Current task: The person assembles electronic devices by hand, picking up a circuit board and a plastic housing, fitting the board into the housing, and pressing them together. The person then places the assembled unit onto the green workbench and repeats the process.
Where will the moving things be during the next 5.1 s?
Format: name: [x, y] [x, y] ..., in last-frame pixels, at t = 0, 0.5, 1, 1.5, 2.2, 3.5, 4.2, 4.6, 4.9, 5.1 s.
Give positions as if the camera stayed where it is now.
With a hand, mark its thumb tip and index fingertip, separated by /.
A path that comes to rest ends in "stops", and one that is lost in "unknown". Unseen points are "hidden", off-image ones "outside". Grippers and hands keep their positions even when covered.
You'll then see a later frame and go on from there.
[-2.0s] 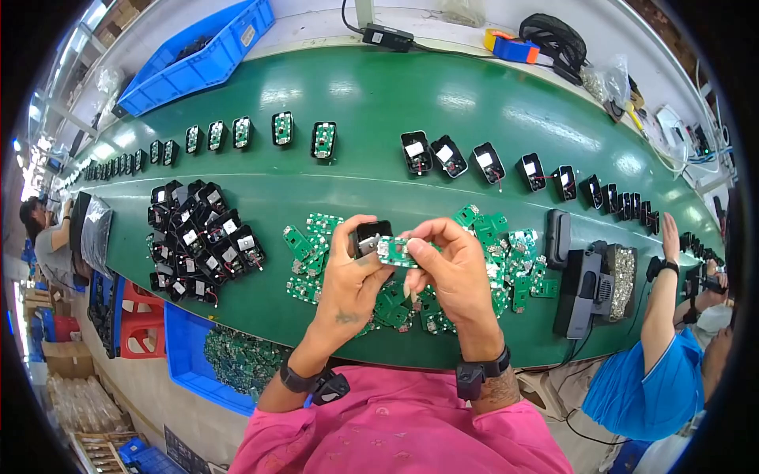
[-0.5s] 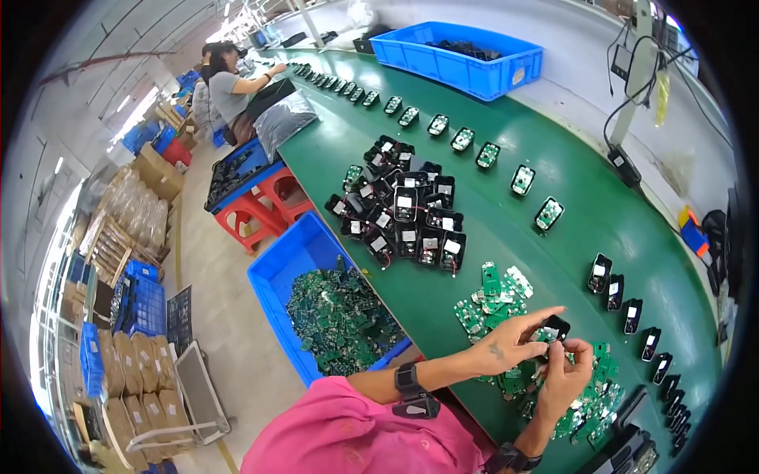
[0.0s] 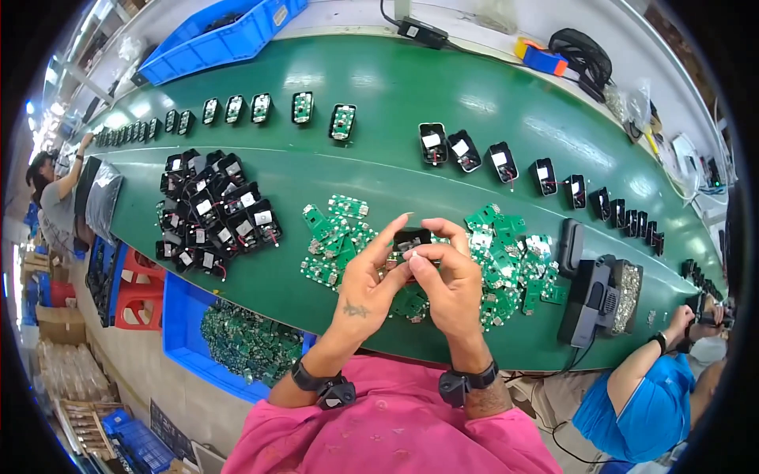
black plastic housing: [412, 241] [408, 236] [413, 245] [408, 245] [404, 237] [403, 249] [406, 249] [400, 233] [413, 214] [433, 273]
green circuit board: [406, 254] [406, 260] [408, 270] [413, 264] [423, 256] [403, 255] [407, 247] [401, 227] hidden hidden
left hand: [414, 266]/[406, 219] [401, 267]/[400, 226] [402, 278]/[410, 238] [401, 275]/[409, 242] [400, 268]/[401, 222] [388, 274]/[395, 229] [393, 248]/[395, 223] [393, 231]/[393, 210] [397, 227]/[399, 193] [406, 272]/[438, 259]
right hand: [411, 263]/[409, 255] [416, 277]/[420, 275] [421, 284]/[425, 284] [414, 277]/[419, 274] [429, 258]/[427, 260] [415, 262]/[425, 271] [408, 254]/[408, 219] [406, 234]/[404, 204] [415, 233]/[424, 194] [424, 278]/[435, 256]

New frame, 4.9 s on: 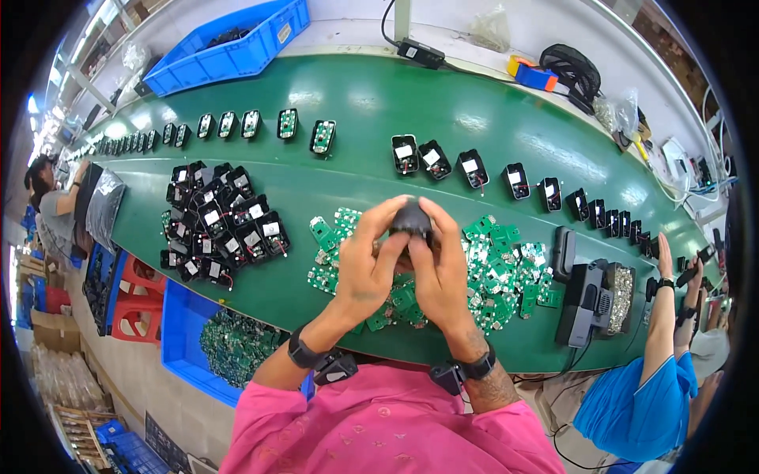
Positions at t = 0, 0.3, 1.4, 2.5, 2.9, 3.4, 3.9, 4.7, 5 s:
black plastic housing: [412, 223] [433, 272] [348, 140] stops
black housing with fitted board: [323, 136] [323, 136] [316, 130] [317, 129] [309, 128] stops
black housing with fitted board: [287, 123] [287, 123] [287, 123] [287, 123] [292, 106] [298, 84] [293, 92] [269, 132] [269, 132]
left hand: [397, 235]/[398, 204] [408, 274]/[437, 257] [331, 138]/[309, 128] [330, 133]/[309, 124] [295, 117]/[258, 105] [312, 97]/[286, 76] [312, 95]/[281, 85] [423, 189]/[402, 120] [418, 177]/[401, 136]
right hand: [414, 240]/[421, 204] [424, 279]/[434, 256] [418, 278]/[423, 266] [418, 279]/[423, 267] [427, 276]/[431, 266] [433, 276]/[436, 266] [437, 277]/[439, 268] [437, 278]/[443, 267] [447, 283]/[452, 272]

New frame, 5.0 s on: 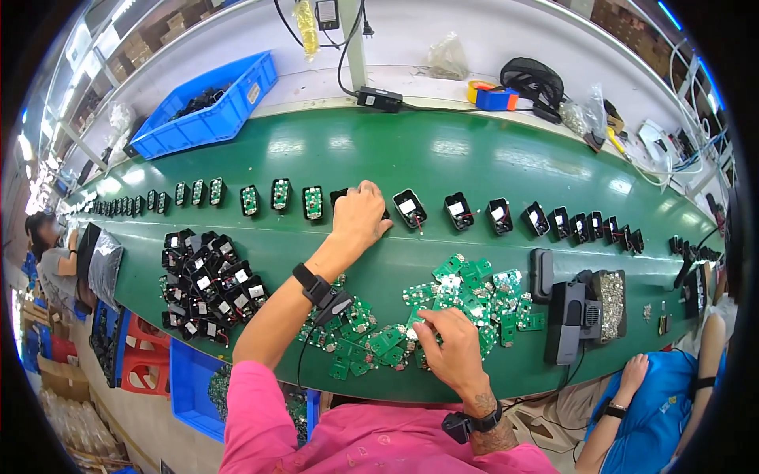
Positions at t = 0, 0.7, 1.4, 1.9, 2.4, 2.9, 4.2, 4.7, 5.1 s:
black plastic housing: [339, 203] [339, 203] [348, 214] [355, 222] [322, 323] [274, 336] [345, 301] [355, 281] [373, 287]
green circuit board: hidden hidden hidden hidden hidden [363, 302] [371, 315] [374, 300] [384, 305]
left hand: [389, 228]/[367, 190] [432, 222]/[420, 181] [361, 221]/[368, 159] [354, 244]/[348, 190] [342, 354]/[346, 337] [299, 341]/[316, 328] [370, 326]/[377, 313] [371, 315]/[374, 274] [382, 313]/[387, 276]

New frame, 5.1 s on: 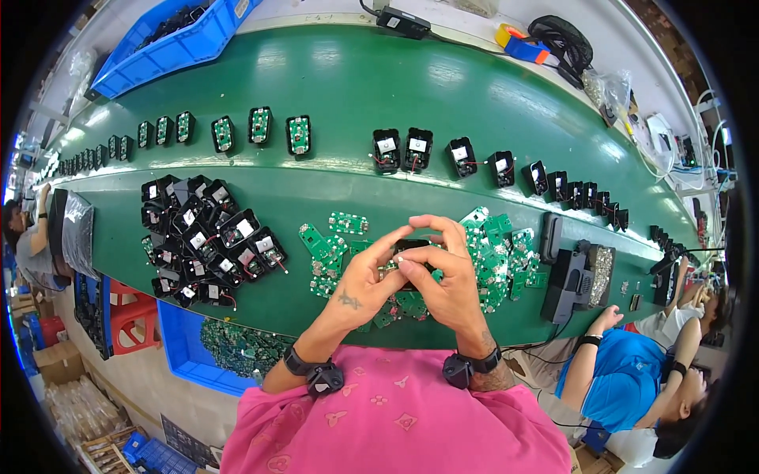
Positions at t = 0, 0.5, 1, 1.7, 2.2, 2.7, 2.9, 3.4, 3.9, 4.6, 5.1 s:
black plastic housing: [412, 254] [402, 235] [407, 236] [413, 202] [454, 233] [483, 248] [466, 244] [464, 255] [456, 255] [321, 137] [320, 132]
green circuit board: [409, 263] [405, 247] [402, 254] [413, 214] [461, 235] [472, 257] [467, 250] [464, 257] [456, 257] [321, 135] [320, 130]
black plastic housing: [385, 150] [385, 150] [385, 150] [385, 150] [385, 150] [385, 150] [385, 150] [385, 150] [385, 150] [385, 150] [362, 147]
left hand: [407, 271]/[408, 228] [394, 262]/[395, 210] [396, 269]/[409, 218] [397, 242]/[404, 200] [418, 261]/[423, 215] [412, 246]/[431, 210] [406, 250]/[423, 209] [415, 242]/[413, 215] [407, 241]/[406, 218] [305, 126]/[302, 107] [368, 173]/[361, 121]
right hand: [405, 266]/[402, 258] [414, 260]/[419, 258] [421, 270]/[423, 267] [414, 242]/[419, 243] [438, 240]/[439, 247] [436, 256]/[443, 265] [433, 246]/[442, 259] [429, 242]/[430, 218] [417, 241]/[414, 208] [402, 243]/[403, 229] [352, 228]/[349, 207]

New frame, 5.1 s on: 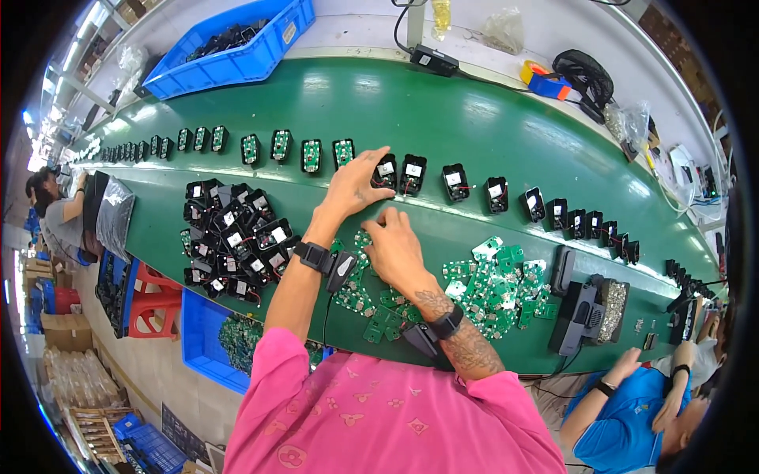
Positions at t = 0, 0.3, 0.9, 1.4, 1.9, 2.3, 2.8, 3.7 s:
black plastic housing: [384, 172] [360, 185] [403, 232] [417, 240] [425, 251] [424, 255] [431, 253] [432, 245]
green circuit board: [365, 241] [387, 236] [423, 253] [419, 256] [426, 261] [420, 270] [428, 276] [429, 264]
left hand: [391, 198]/[388, 150] [378, 212]/[359, 162] [409, 253]/[429, 236] [420, 268]/[422, 217] [423, 278]/[427, 226] [419, 268]/[427, 231] [412, 272]/[428, 229] [425, 269]/[426, 223]
right hand: [372, 245]/[371, 226] [390, 246]/[393, 223] [431, 252]/[426, 262] [427, 255]/[431, 273] [440, 256]/[449, 280] [435, 260]/[445, 284] [441, 264]/[448, 290] [443, 260]/[450, 265]

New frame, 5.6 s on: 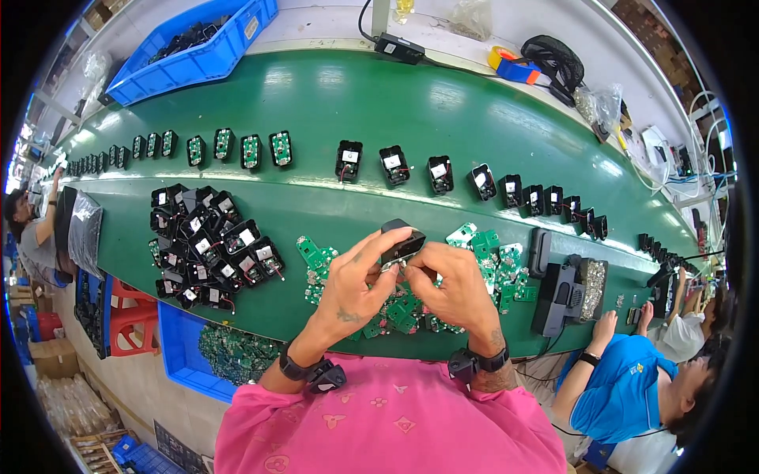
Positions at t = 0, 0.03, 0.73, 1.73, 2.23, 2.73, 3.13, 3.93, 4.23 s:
black plastic housing: [401, 239] [401, 240] [405, 241] [415, 248] [420, 251] [417, 251] [414, 255] [320, 156] [320, 156]
green circuit board: [398, 261] [398, 262] [408, 255] [413, 250] [417, 249] [414, 246] [411, 249] [324, 154] [324, 154]
green circuit board: [310, 252] [310, 252] [310, 252] [310, 252] [310, 252] [310, 252] [310, 252] [321, 248] [335, 245]
left hand: [393, 266]/[404, 229] [393, 267]/[404, 230] [408, 274]/[398, 221] [390, 258]/[400, 221] [400, 255]/[403, 222] [401, 247]/[403, 232] [396, 248]/[396, 230] [308, 157]/[318, 121] [324, 178]/[353, 141]
right hand: [413, 271]/[415, 270] [413, 272]/[415, 272] [420, 248]/[421, 251] [417, 257]/[421, 268] [417, 253]/[427, 269] [415, 247]/[415, 219] [407, 247]/[403, 225] [330, 258]/[336, 245] [346, 254]/[351, 244]

